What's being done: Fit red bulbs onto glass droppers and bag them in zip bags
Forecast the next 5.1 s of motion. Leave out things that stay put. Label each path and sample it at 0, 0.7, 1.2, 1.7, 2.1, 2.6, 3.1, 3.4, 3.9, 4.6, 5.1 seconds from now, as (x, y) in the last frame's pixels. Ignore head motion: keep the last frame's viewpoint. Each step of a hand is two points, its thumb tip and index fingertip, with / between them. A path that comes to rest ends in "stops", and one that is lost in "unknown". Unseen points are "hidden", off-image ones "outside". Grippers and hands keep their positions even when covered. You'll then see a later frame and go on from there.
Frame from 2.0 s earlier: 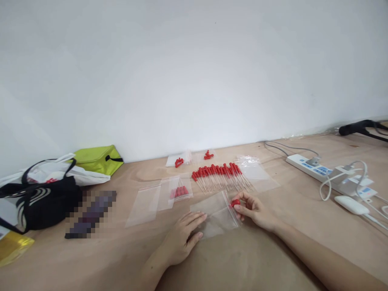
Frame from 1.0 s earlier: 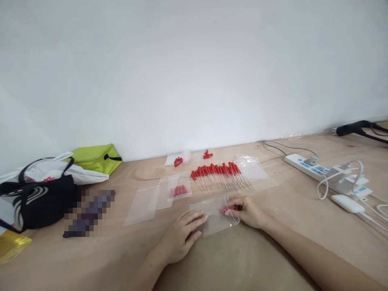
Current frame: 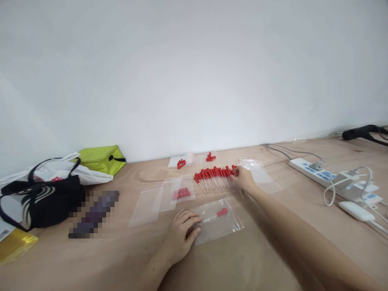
glass dropper with red bulb: (237, 178) (250, 191) (234, 204) (255, 196) (247, 198) (225, 211) (224, 214) stops
glass dropper with red bulb: hidden hidden hidden hidden hidden hidden hidden (241, 176) (247, 179) (238, 200) (223, 207)
left hand: (199, 229)/(204, 223) (200, 230)/(207, 225) (199, 229)/(206, 221) (199, 229)/(206, 223) (199, 229)/(205, 220) (200, 229)/(206, 216) (200, 228)/(207, 218) (202, 226)/(207, 217) (204, 224)/(209, 216) (203, 226)/(209, 211) (203, 225)/(209, 211)
right hand: (234, 176)/(233, 175) (245, 189)/(253, 176) (240, 196)/(240, 199) (261, 184)/(259, 188) (251, 192)/(253, 192) (233, 206)/(233, 206) (238, 196)/(236, 196) (236, 176)/(237, 170) (243, 180)/(252, 164) (244, 191)/(246, 191) (231, 203)/(228, 207)

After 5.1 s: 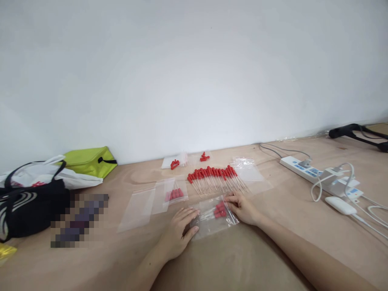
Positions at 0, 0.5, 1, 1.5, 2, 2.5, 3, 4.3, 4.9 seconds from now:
glass dropper with red bulb: hidden hidden (235, 177) (235, 174) (238, 195) (229, 201) (215, 214) (211, 210) (211, 210)
glass dropper with red bulb: hidden hidden hidden hidden hidden hidden hidden (241, 186) (234, 199)
left hand: (196, 227)/(201, 212) (196, 227)/(202, 213) (196, 229)/(206, 220) (197, 230)/(207, 221) (197, 228)/(205, 219) (197, 229)/(204, 213) (196, 229)/(204, 215) (196, 229)/(203, 216) (196, 229)/(199, 226)
right hand: (224, 203)/(221, 207) (225, 201)/(231, 211) (233, 176)/(232, 173) (234, 175)/(237, 166) (235, 192)/(242, 183) (235, 195)/(237, 192) (229, 207)/(222, 197) (238, 182)/(245, 170) (238, 194)/(238, 191)

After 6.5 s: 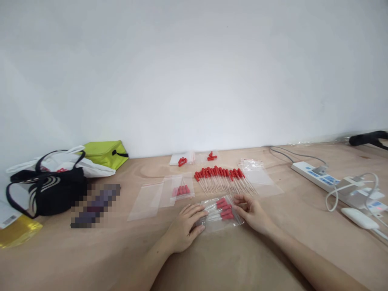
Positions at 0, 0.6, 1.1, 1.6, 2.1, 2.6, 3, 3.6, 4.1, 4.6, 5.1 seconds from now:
clear zip bag: (220, 214) (223, 220) (222, 226) (191, 186) (183, 185) stops
clear zip bag: (169, 191) (169, 191) (169, 191) (169, 191) (180, 196) (207, 216) (211, 220) (213, 222) (214, 218) stops
left hand: (203, 227)/(210, 215) (203, 229)/(213, 219) (179, 206)/(182, 192) (161, 194)/(166, 192) (177, 205)/(184, 199) (202, 240)/(204, 235) (197, 239)/(211, 226) (198, 232)/(207, 227) (195, 223)/(204, 215) stops
right hand: (232, 207)/(233, 200) (232, 205)/(235, 200) (236, 208)/(240, 214) (206, 181)/(209, 187) (205, 195)/(210, 194) (229, 211)/(226, 213) (227, 231)/(226, 224) (232, 245)/(221, 232) (234, 236)/(225, 232) (238, 185)/(235, 181) (236, 187)/(232, 185)

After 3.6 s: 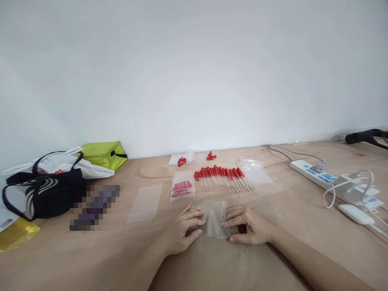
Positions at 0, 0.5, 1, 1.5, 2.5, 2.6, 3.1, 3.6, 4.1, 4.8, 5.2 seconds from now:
clear zip bag: (214, 221) (215, 216) (216, 214) (216, 215) (217, 213) stops
glass dropper with red bulb: hidden hidden (236, 180) (234, 180) (243, 193) (240, 195) (223, 209) (220, 213) stops
glass dropper with red bulb: hidden hidden hidden hidden hidden hidden hidden hidden (234, 177) (251, 190) (238, 197)
left hand: (199, 231)/(207, 226) (196, 222)/(204, 214) (198, 222)/(204, 214) (197, 223)/(204, 215) (197, 222)/(203, 212) (197, 222)/(203, 210) (198, 222)/(204, 209) (200, 225)/(205, 214) (198, 225)/(205, 216) (198, 222)/(206, 214) (199, 225)/(205, 211)
right hand: (232, 243)/(221, 231) (234, 234)/(225, 231) (238, 183)/(235, 180) (235, 186)/(232, 184) (242, 191)/(247, 184) (242, 193)/(243, 189) (229, 212)/(228, 208) (229, 208)/(227, 210) (231, 180)/(230, 173) (246, 192)/(258, 179) (240, 195)/(240, 192)

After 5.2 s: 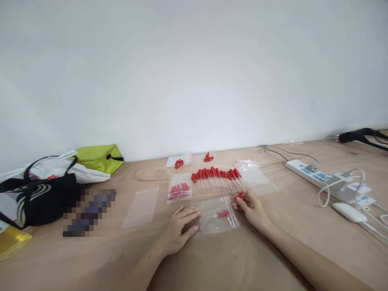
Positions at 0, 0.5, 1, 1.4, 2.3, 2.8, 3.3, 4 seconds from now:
glass dropper with red bulb: (233, 200) (217, 211) (215, 215) stops
glass dropper with red bulb: hidden hidden (230, 179) (237, 181) (230, 201) (218, 211) (213, 214) (212, 208)
left hand: (196, 228)/(203, 214) (197, 228)/(203, 214) (195, 226)/(199, 222) (197, 228)/(200, 219) (196, 228)/(200, 214) stops
right hand: (237, 197)/(237, 193) (231, 202)/(230, 200) (229, 179)/(228, 173) (234, 182)/(240, 169) (231, 202)/(232, 200) (225, 209)/(226, 212) (224, 218)/(226, 216) (233, 188)/(232, 189)

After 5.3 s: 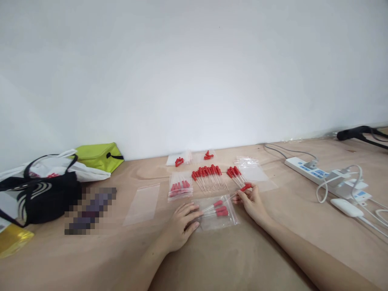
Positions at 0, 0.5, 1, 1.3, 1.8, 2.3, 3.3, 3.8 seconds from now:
glass dropper with red bulb: (240, 192) (230, 198) (217, 208) (214, 209) (213, 205) stops
glass dropper with red bulb: hidden hidden hidden hidden (233, 179) (243, 186) (242, 193) (241, 195)
right hand: (238, 190)/(245, 187) (232, 198)/(235, 194) (226, 203)/(227, 206) (224, 203)/(225, 207) (235, 180)/(231, 179) (240, 184)/(247, 172) (240, 190)/(248, 187) (239, 192)/(246, 188)

